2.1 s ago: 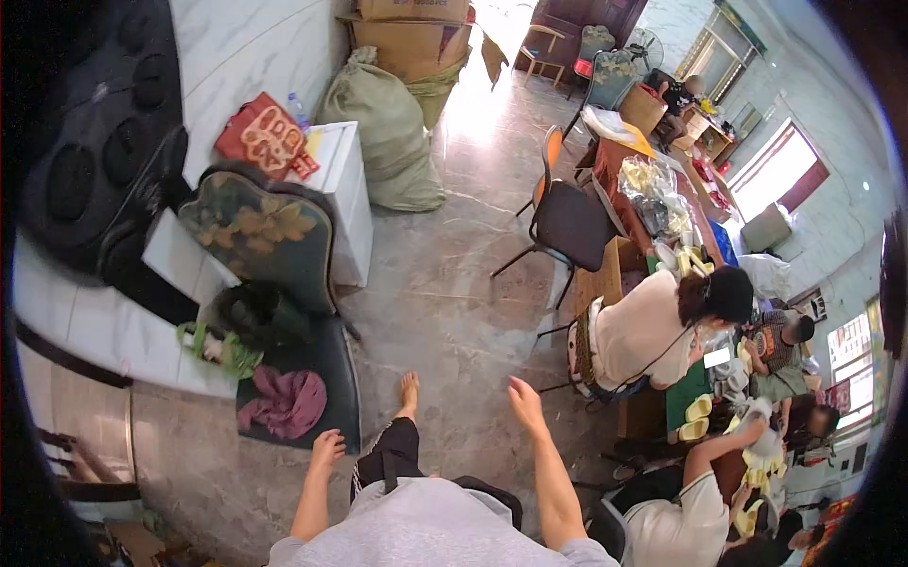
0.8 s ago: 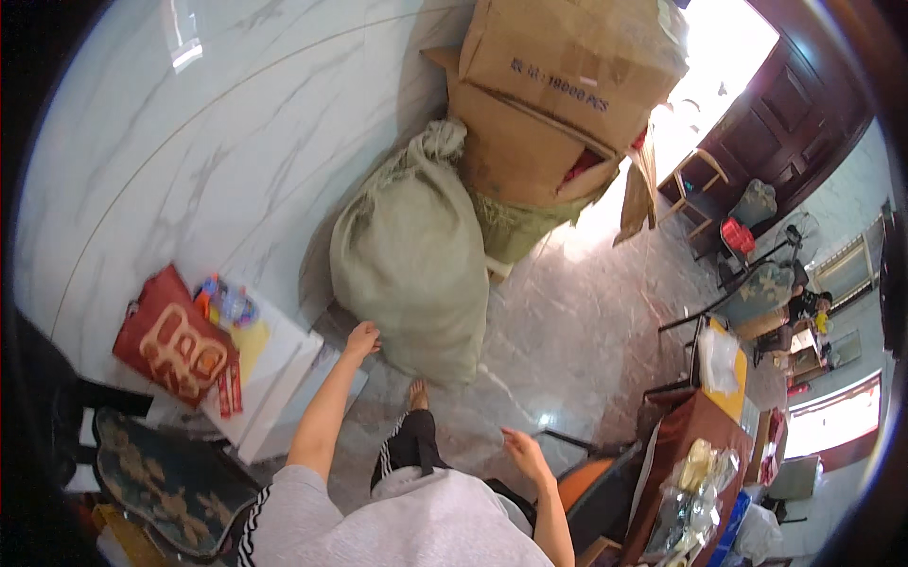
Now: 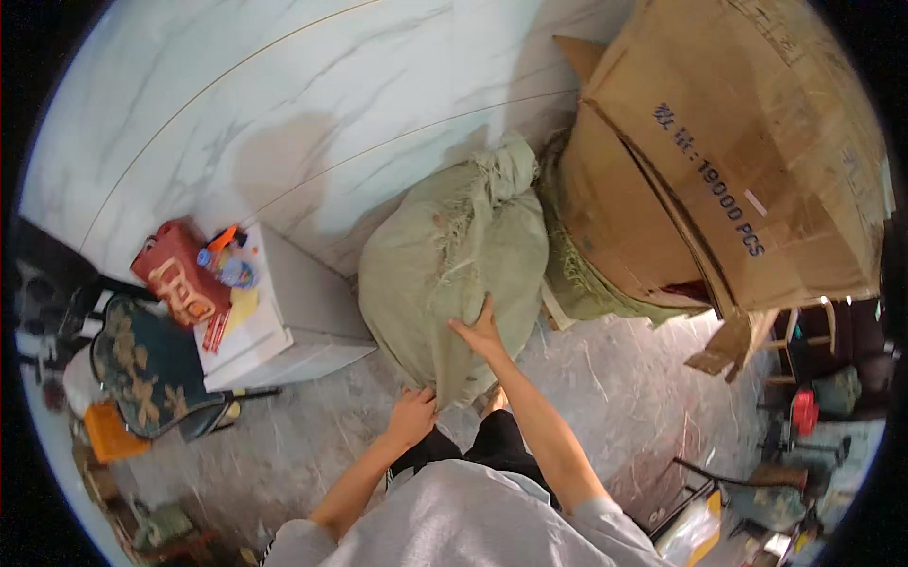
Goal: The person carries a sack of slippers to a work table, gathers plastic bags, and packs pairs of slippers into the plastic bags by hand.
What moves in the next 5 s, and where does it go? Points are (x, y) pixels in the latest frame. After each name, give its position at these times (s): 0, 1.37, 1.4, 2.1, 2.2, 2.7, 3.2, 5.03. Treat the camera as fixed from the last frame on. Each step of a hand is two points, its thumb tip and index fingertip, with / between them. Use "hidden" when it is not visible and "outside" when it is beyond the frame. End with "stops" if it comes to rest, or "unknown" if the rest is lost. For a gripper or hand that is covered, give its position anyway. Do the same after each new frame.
green woven sack of slippers: (454, 269) (456, 281) (459, 281) (493, 271) (439, 301) (459, 293) (458, 297) (465, 300)
left hand: (436, 413)/(436, 403) (399, 368)/(397, 356) (416, 361)/(417, 349) (458, 403)/(463, 383) (426, 419)/(425, 394) (368, 289)/(362, 267) (369, 257)/(376, 263) (360, 267)/(362, 269)
right hand: (458, 315)/(487, 297) (483, 329)/(475, 314) (476, 326)/(469, 313) (623, 314)/(627, 310) (558, 309)/(574, 287) (540, 169)/(532, 184) (483, 228)/(475, 215) (424, 160)/(427, 159)

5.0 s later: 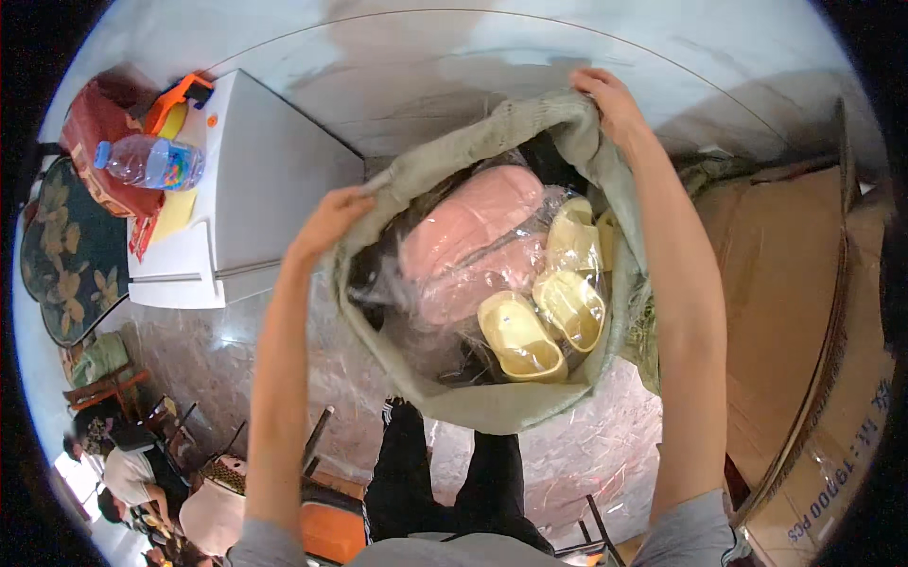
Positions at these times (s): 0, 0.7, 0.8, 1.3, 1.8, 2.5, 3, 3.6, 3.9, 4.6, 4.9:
green woven sack of slippers: (485, 266) (484, 273) (488, 271) (490, 261) (483, 260) (513, 248) (474, 311) (514, 488) (541, 534) (570, 552) (579, 558)
left hand: (363, 200)/(367, 198) (329, 195)/(333, 199) (324, 190)/(314, 183) (391, 335)/(331, 297) (385, 377)/(387, 361) (480, 377)/(471, 369) (497, 443)/(496, 436) (548, 530)/(547, 522) (584, 544)/(579, 535) (612, 560)/(610, 556) (631, 544)/(630, 538)
right hand: (556, 86)/(556, 84) (667, 180)/(663, 185) (668, 194)/(685, 193) (651, 261)/(643, 252) (470, 423)/(463, 387) (519, 407)/(507, 398) (578, 396)/(563, 393) (623, 481)/(612, 475) (638, 495)/(631, 491) (631, 537)/(624, 534) (631, 538)/(624, 534)

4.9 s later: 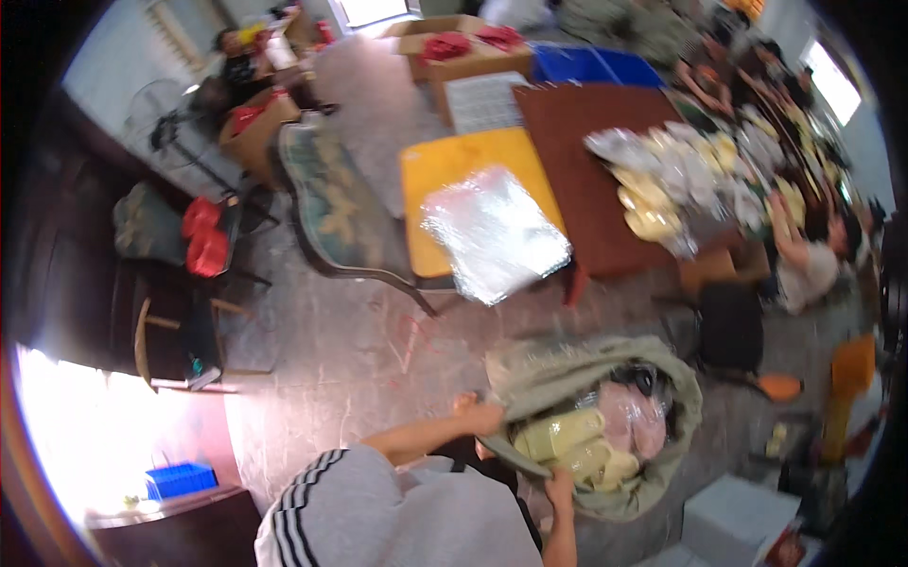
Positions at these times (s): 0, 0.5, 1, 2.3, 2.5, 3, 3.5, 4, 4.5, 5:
green woven sack of slippers: (593, 425) (553, 363) (534, 339) (532, 342) stops
stack of clear plastic bags: (494, 234) (494, 234) (494, 234) (494, 234) (494, 234) (494, 234) (494, 234) (480, 209) (477, 214) (468, 244)
left hand: (500, 423)/(495, 420) (452, 416)/(452, 411) (430, 395)/(426, 394) (593, 430)/(588, 402) (608, 424)/(596, 404) (616, 431)/(605, 422) (610, 272)/(601, 261) (476, 267)/(475, 276) (473, 262)/(473, 268) (480, 285)/(461, 308)
right hand: (551, 480)/(553, 472) (523, 445)/(523, 437) (506, 426)/(512, 415) (660, 372)/(653, 367) (679, 352)/(672, 349) (633, 267)/(626, 267) (498, 221)/(484, 207) (501, 237)/(477, 223) (508, 231)/(491, 236) (522, 218)/(517, 205)

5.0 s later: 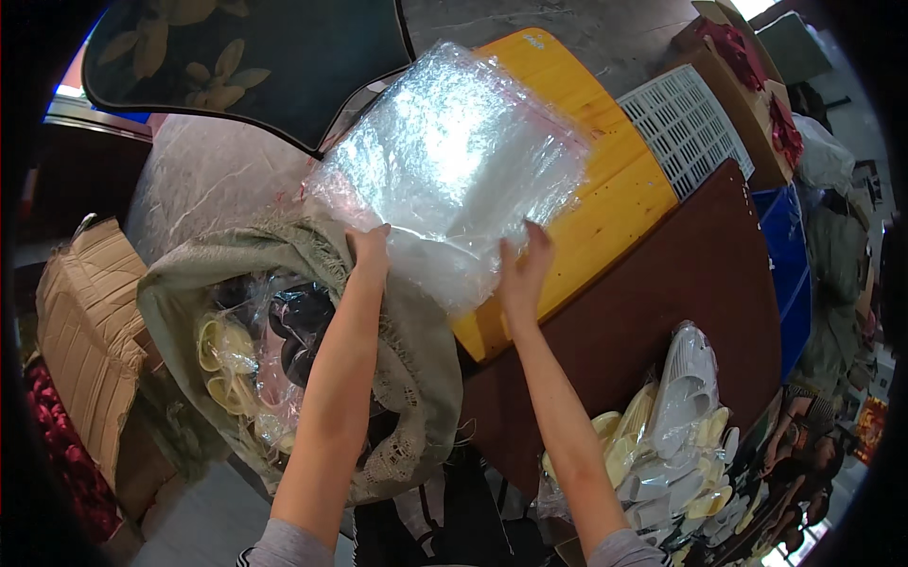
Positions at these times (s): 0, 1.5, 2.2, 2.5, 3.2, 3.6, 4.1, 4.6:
stack of clear plastic bags: (447, 173) (607, 295) (602, 317) (630, 367) outside outside outside outside
left hand: (383, 226)/(339, 219) (522, 312)/(490, 295) (539, 303)/(525, 304) (508, 331)/(509, 321) (250, 526)/(278, 538) outside outside outside
right hand: (489, 249)/(515, 226) (647, 338)/(645, 332) (632, 356)/(632, 351) (662, 402)/(667, 384) outside outside outside outside

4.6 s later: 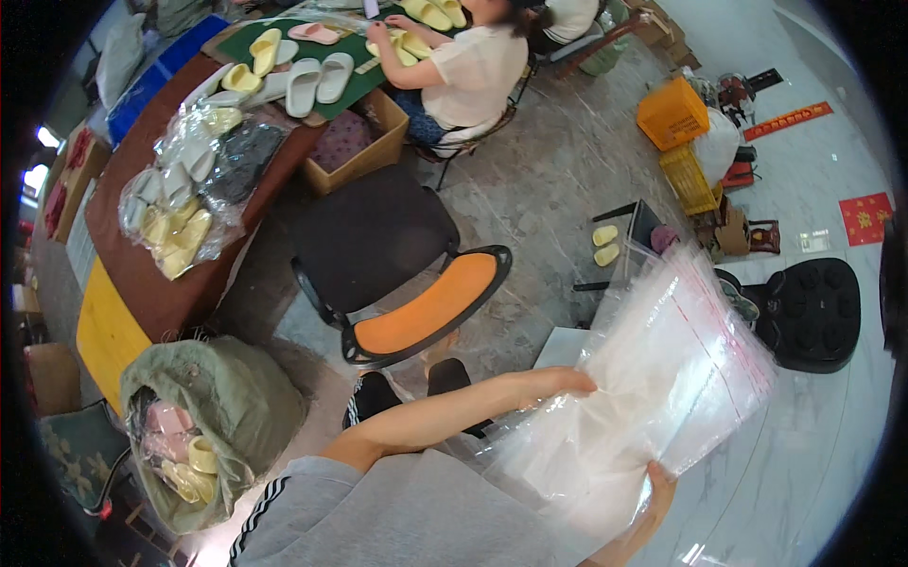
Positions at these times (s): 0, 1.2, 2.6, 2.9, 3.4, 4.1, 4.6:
stack of clear plastic bags: (638, 397) (659, 152) (652, 19) outside outside outside outside
left hand: (596, 385)/(599, 393) (652, 117)/(651, 128) (646, 9)/(644, 12) outside outside outside outside
right hand: (652, 454)/(660, 442) (696, 176)/(693, 176) (679, 34)/(680, 35) outside outside outside outside

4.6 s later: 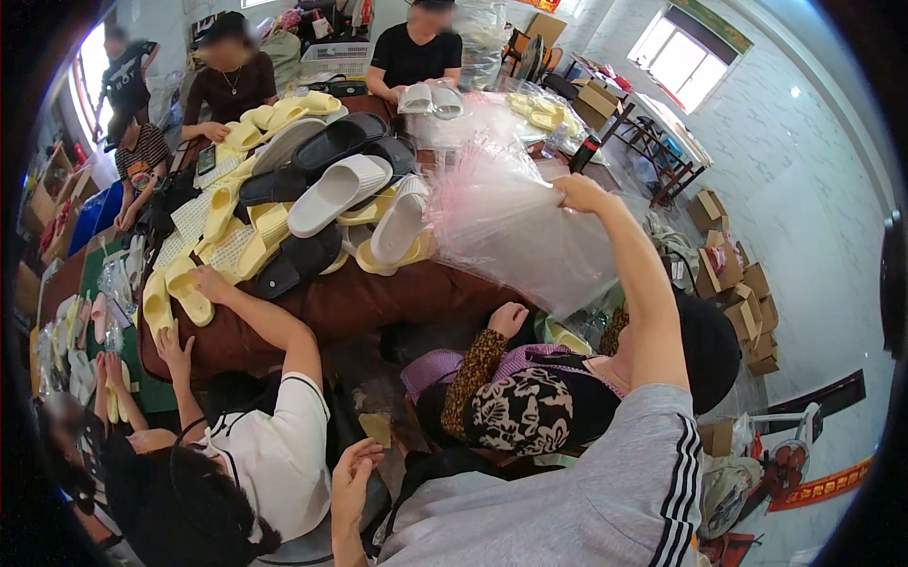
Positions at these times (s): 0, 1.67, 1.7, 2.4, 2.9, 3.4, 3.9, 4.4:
stack of clear plastic bags: (522, 227) (443, 424) (443, 424) hidden hidden hidden hidden hidden
left hand: (371, 458)/(372, 441) outside outside outside unknown
right hand: (559, 209)/(547, 190) (374, 280)/(359, 226) (297, 411)/(261, 353) outside unknown

